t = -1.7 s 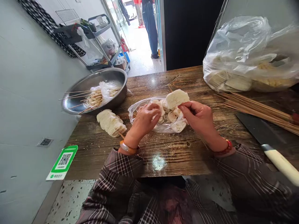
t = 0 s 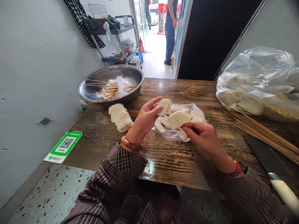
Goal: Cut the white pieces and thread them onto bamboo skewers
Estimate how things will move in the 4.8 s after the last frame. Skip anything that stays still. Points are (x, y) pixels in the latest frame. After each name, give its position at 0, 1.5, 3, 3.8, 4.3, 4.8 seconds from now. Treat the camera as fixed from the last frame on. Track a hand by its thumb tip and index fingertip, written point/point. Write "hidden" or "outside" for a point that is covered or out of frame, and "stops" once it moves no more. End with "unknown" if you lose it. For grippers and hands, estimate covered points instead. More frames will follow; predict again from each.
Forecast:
bamboo skewer with white bun slice: (179, 119) (176, 122) (185, 122) (182, 122) (183, 123) (184, 124)
oval white bun slice: (164, 107) (163, 107) (167, 112) (164, 112) (168, 113) (169, 115)
left hand: (164, 106)/(163, 99) (167, 108)/(165, 101) (172, 111)/(176, 107) (168, 107)/(175, 110) (171, 110)/(178, 111) (171, 111)/(177, 111)
right hand: (183, 128)/(180, 129) (181, 130)/(179, 132) (186, 128)/(187, 135) (184, 128)/(184, 132) stops

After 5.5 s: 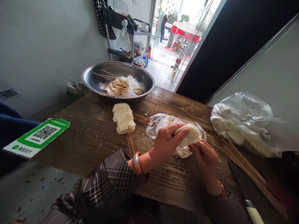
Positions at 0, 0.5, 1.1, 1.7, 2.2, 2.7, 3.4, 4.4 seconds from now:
bamboo skewer with white bun slice: (191, 142) (190, 143) (182, 134) (189, 133) (187, 131) (209, 126) stops
oval white bun slice: (188, 133) (189, 133) (180, 123) (187, 121) (185, 121) (210, 112) stops
left hand: (191, 130)/(193, 128) (192, 131)/(194, 130) (183, 120)/(183, 123) (189, 127)/(186, 123) (191, 130)/(186, 121) (181, 120)/(179, 119) (178, 127)/(181, 124) (182, 119)/(180, 116)
right hand: (190, 144)/(190, 150) (190, 144)/(190, 150) (186, 143)/(183, 141) (191, 139)/(187, 137) (188, 139)/(184, 137) (208, 136)/(204, 132) (210, 135)/(205, 133) (211, 136)/(205, 133)

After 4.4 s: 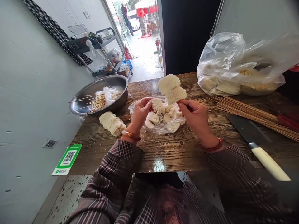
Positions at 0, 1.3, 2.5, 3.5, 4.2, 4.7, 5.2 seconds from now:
bamboo skewer with white bun slice: (176, 95) (177, 95) (176, 96) (172, 99) (171, 101) (164, 115) (163, 117)
oval white bun slice: (169, 84) (170, 83) (169, 85) (164, 89) (163, 91) (155, 109) (153, 112)
small white bun piece: hidden (147, 125) (148, 119) (143, 112) (149, 104) (135, 104) (134, 104)
left hand: (154, 102)/(154, 100) (149, 130)/(141, 133) (148, 120)/(147, 117) (141, 113)/(140, 105) (146, 105)/(145, 99) (135, 105)/(132, 101) (135, 106)/(132, 101)
right hand: (179, 104)/(176, 104) (180, 105)/(177, 104) (179, 106)/(176, 105) (176, 108)/(173, 108) (175, 109)/(172, 110) (169, 121)/(167, 121) (167, 122)/(166, 123)

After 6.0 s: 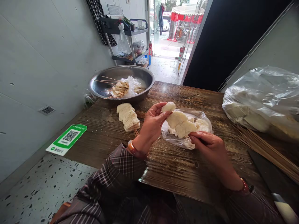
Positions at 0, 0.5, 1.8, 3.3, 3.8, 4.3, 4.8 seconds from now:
bamboo skewer with white bun slice: (186, 128) (186, 128) (186, 129) (181, 125) (182, 128) (192, 124) (173, 121)
oval white bun slice: (177, 119) (178, 120) (178, 121) (172, 117) (175, 120) (185, 115) (166, 112)
small white bun piece: (169, 108) (171, 108) (169, 110) (166, 108) (169, 111) (180, 105) (163, 104)
left hand: (172, 111)/(167, 104) (172, 111)/(169, 106) (172, 111)/(168, 103) (169, 107)/(166, 104) (172, 111)/(170, 108) (166, 107)/(168, 105) (125, 101)/(129, 99)
right hand: (191, 137)/(188, 136) (191, 137)/(188, 136) (191, 136)/(188, 135) (189, 137)/(185, 134) (189, 137)/(185, 134) (195, 136)/(195, 131) (175, 134)/(175, 129)

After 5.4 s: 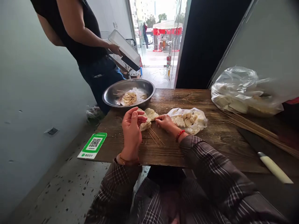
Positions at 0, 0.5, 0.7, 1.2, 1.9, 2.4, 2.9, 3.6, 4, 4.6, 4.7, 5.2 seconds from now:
bamboo skewer: hidden hidden hidden hidden (194, 108) (192, 113) (192, 112) (185, 117) stops
white bun slice: hidden hidden hidden (180, 120) (180, 120) (180, 120) (184, 121) (178, 112) (177, 112) (178, 111) (177, 111) (180, 112)
left hand: (137, 111)/(139, 110) (181, 107)/(179, 106) (186, 107)/(184, 107) (178, 108)/(177, 109) (179, 112)/(181, 113) (179, 119)/(180, 114) (182, 123)/(182, 119) (180, 110)/(176, 109) (179, 109)/(175, 108) (180, 109)/(176, 108) (180, 109)/(176, 108) (184, 110)/(179, 109)
right hand: (156, 120)/(154, 124) (196, 113)/(191, 112) (229, 115)/(224, 116) (228, 122)/(227, 123) (196, 110)/(192, 111) (195, 116)/(190, 114) (195, 115)/(189, 113) (189, 120)/(184, 118) stops

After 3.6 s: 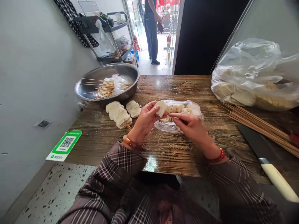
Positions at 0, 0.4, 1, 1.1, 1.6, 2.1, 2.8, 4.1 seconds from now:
bamboo skewer: (169, 114) (169, 114) (168, 113) (168, 113) (169, 114) (172, 116) (174, 118) (177, 118)
white bun slice: (161, 108) (159, 107) (160, 107) (159, 107) (162, 108) (165, 111) (167, 112) (165, 114)
left hand: (162, 106)/(160, 103) (161, 104)/(158, 103) (161, 105)/(159, 102) (161, 105)/(159, 102) (165, 107)/(163, 104) (169, 110)/(166, 107) (164, 108)/(167, 103) (166, 110)/(167, 109)
right hand: (174, 119)/(168, 116) (173, 119)/(167, 116) (174, 119)/(167, 116) (174, 119)/(167, 116) (174, 119)/(168, 116) (173, 118)/(169, 118) (175, 120)/(172, 120) (177, 120)/(176, 120)

